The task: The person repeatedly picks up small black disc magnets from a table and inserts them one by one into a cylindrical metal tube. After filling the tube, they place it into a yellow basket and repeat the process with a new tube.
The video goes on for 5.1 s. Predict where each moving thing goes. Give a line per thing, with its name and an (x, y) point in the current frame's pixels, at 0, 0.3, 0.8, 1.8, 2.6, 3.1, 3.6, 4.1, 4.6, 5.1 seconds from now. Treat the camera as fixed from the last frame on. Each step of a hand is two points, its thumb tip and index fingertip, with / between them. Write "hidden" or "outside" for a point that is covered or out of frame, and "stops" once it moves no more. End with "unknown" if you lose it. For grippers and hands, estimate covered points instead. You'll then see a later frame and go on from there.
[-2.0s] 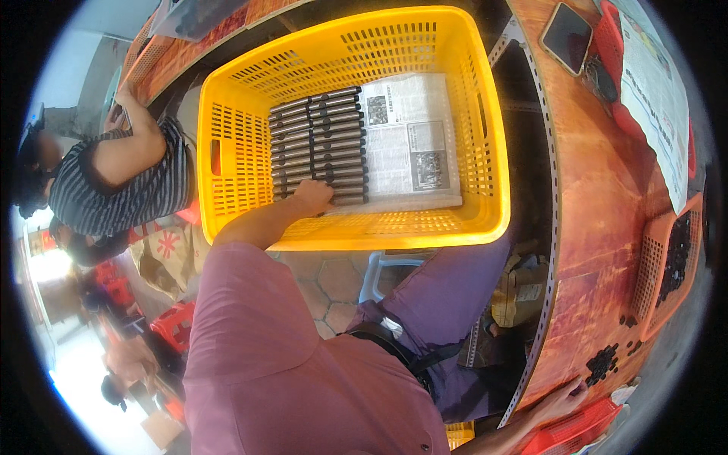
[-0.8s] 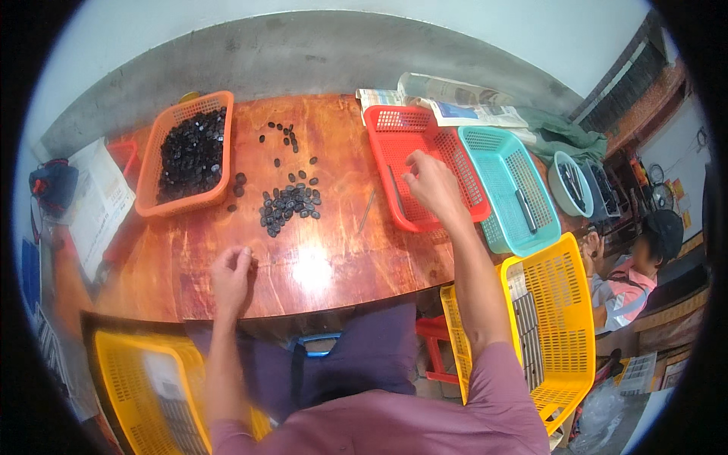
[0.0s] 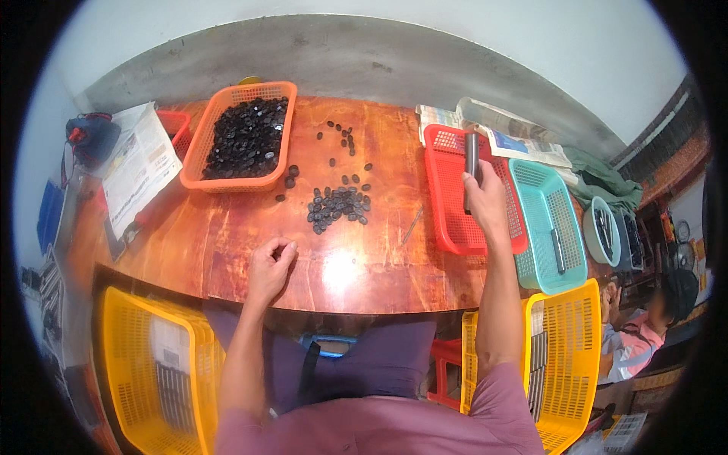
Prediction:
metal cylindrical tube: (471, 171) (364, 252) (336, 255) (322, 253) (324, 254) (326, 255) (325, 257) (326, 261) (319, 263) (314, 262)
small black oval disc: hidden hidden hidden (355, 255) (350, 245) (348, 245) (328, 245) (323, 245) hidden hidden
left hand: (293, 246)/(294, 249) (325, 248)/(332, 232) (324, 246)/(335, 238) (311, 242)/(323, 232) (313, 243)/(323, 230) (316, 245)/(325, 230) (317, 246)/(328, 230) (320, 247)/(328, 232) (307, 240)/(324, 237) (305, 233)/(319, 238)
right hand: (467, 174)/(471, 167) (375, 247)/(355, 243) (340, 264)/(329, 266) (361, 241)/(362, 235) (359, 237)/(361, 232) (350, 248)/(355, 238) (334, 252)/(335, 238) (331, 251)/(329, 238) (331, 254)/(332, 241) (340, 259)/(341, 252)

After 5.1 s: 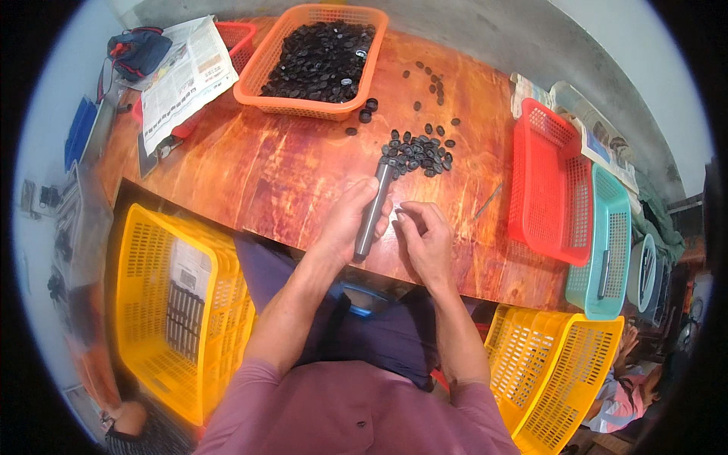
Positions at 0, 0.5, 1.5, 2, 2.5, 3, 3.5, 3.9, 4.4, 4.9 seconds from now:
metal cylindrical tube: (373, 212) (384, 228) (395, 220) (393, 229) (392, 232) (391, 235) (394, 241) (385, 207) (218, 258) (186, 299)
left hand: (371, 178)/(386, 187) (382, 203)/(400, 205) (384, 232)/(399, 210) (387, 240)/(396, 218) (384, 243)/(393, 222) (386, 248)/(391, 223) (386, 254)/(392, 229) (384, 217)/(385, 191) (230, 263)/(229, 253) (189, 297)/(181, 298)
right hand: (404, 216)/(406, 208) (409, 210)/(407, 206) (415, 217)/(413, 208) (418, 232)/(415, 221) (401, 191)/(409, 191) (405, 189)/(412, 191) (404, 195)/(410, 196) (445, 175)/(430, 184) (455, 169)/(446, 184) (461, 164)/(464, 178)

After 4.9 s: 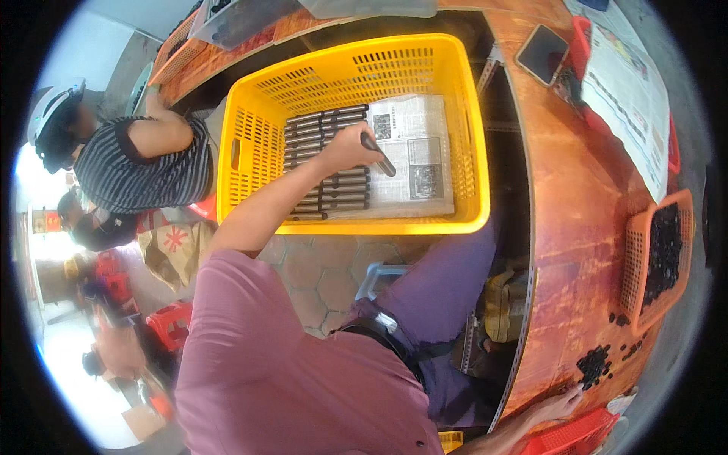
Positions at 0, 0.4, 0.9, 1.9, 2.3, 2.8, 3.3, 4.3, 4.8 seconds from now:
metal cylindrical tube: (377, 154) (365, 195) (355, 215) (352, 216) (352, 216) (353, 218) (352, 218) (357, 215) (357, 215)
left hand: (382, 158)/(372, 145) (366, 201)/(361, 188) (344, 218)/(345, 211) (341, 217)/(338, 213) (328, 218)/(326, 215) (329, 220)/(325, 218) (321, 223)/(315, 225) (319, 218)/(323, 218) (301, 209)/(300, 199)

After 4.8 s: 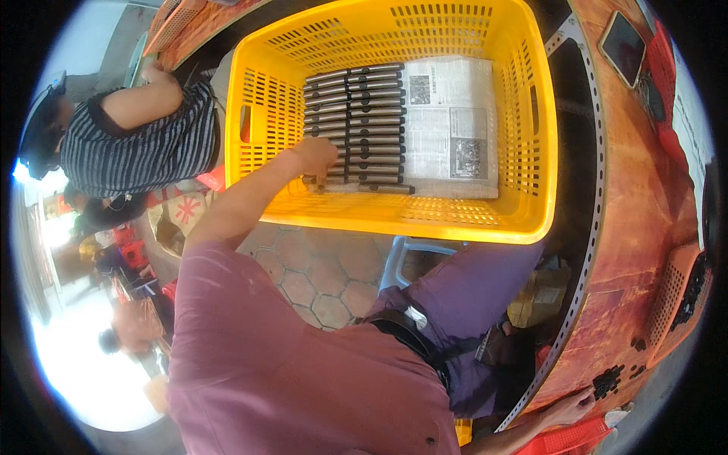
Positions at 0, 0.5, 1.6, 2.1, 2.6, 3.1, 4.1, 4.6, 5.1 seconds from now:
left hand: (322, 182)/(321, 170) (307, 193)/(309, 183) (340, 188)/(353, 191) (390, 187)/(402, 186) (388, 192)/(396, 189) (373, 193)/(366, 185) (548, 330)/(558, 324) unknown
right hand: (595, 387)/(590, 392) (595, 386)/(591, 390) (595, 387)/(592, 391) (595, 387)/(590, 392) (594, 387)/(590, 393) (594, 387)/(591, 391) (562, 379)/(567, 384) (557, 389)/(557, 393) (554, 428)/(557, 429)

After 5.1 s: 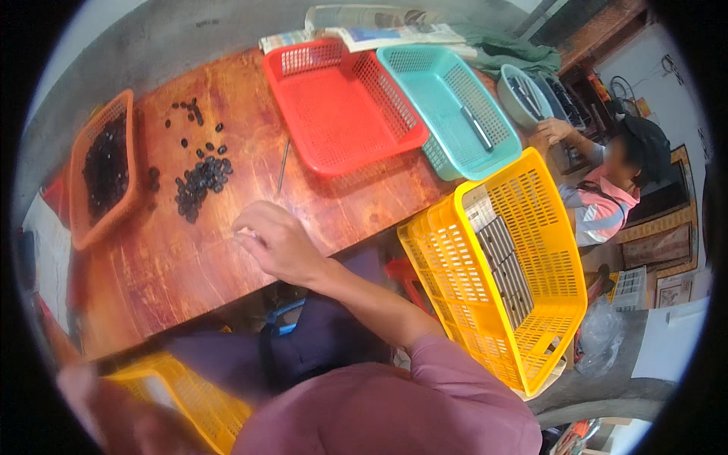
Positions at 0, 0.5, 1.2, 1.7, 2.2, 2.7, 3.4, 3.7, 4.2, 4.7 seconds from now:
metal cylindrical tube: (477, 129) (477, 130) (478, 131) (424, 52) (166, 242) (181, 241) (179, 237) (166, 249) (174, 248) (174, 248)
left hand: (146, 441)/(106, 427) (183, 239)/(187, 238) (195, 230)/(198, 229) (193, 232)/(196, 230) (172, 234)/(176, 220) (188, 238)/(183, 217) (192, 237)/(184, 216) (173, 239)/(169, 226) (182, 237)/(179, 220) (182, 238)/(179, 219)
right hand: (242, 235)/(242, 226) (421, 65)/(427, 66) (477, 127)/(486, 120) (428, 55)/(432, 59) (184, 251)/(187, 227) (208, 257)/(203, 236) (208, 254)/(204, 235) (213, 223)/(210, 215) (214, 213)/(212, 208) (213, 228)/(210, 218)

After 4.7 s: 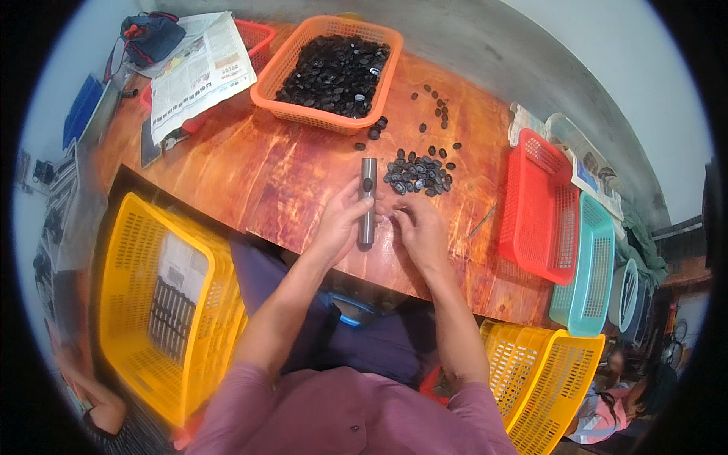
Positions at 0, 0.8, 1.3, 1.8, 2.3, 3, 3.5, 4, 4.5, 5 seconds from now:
metal cylindrical tube: (367, 202) (372, 204) (381, 214) (381, 215) (366, 216) (366, 221) (366, 242) (371, 239) (384, 246) (386, 247)
small black oval disc: (397, 209) (417, 210) (391, 197) (389, 199) hidden hidden hidden hidden hidden hidden
left hand: (371, 197)/(374, 178) (372, 192)/(385, 179) (382, 203)/(390, 182) (381, 202)/(389, 183) (363, 185)/(386, 194) (372, 189)/(387, 197) (373, 219)/(384, 231) (378, 234)/(388, 228) (385, 241)/(390, 256) (389, 248)/(384, 262)
right hand: (396, 213)/(401, 203) (419, 217)/(427, 208) (396, 206)/(401, 193) (393, 210)/(396, 197) (396, 228)/(400, 218) (391, 232)/(393, 224) (400, 228)/(398, 222) (402, 225)/(400, 221) (407, 240)/(408, 227) (405, 240)/(408, 232)

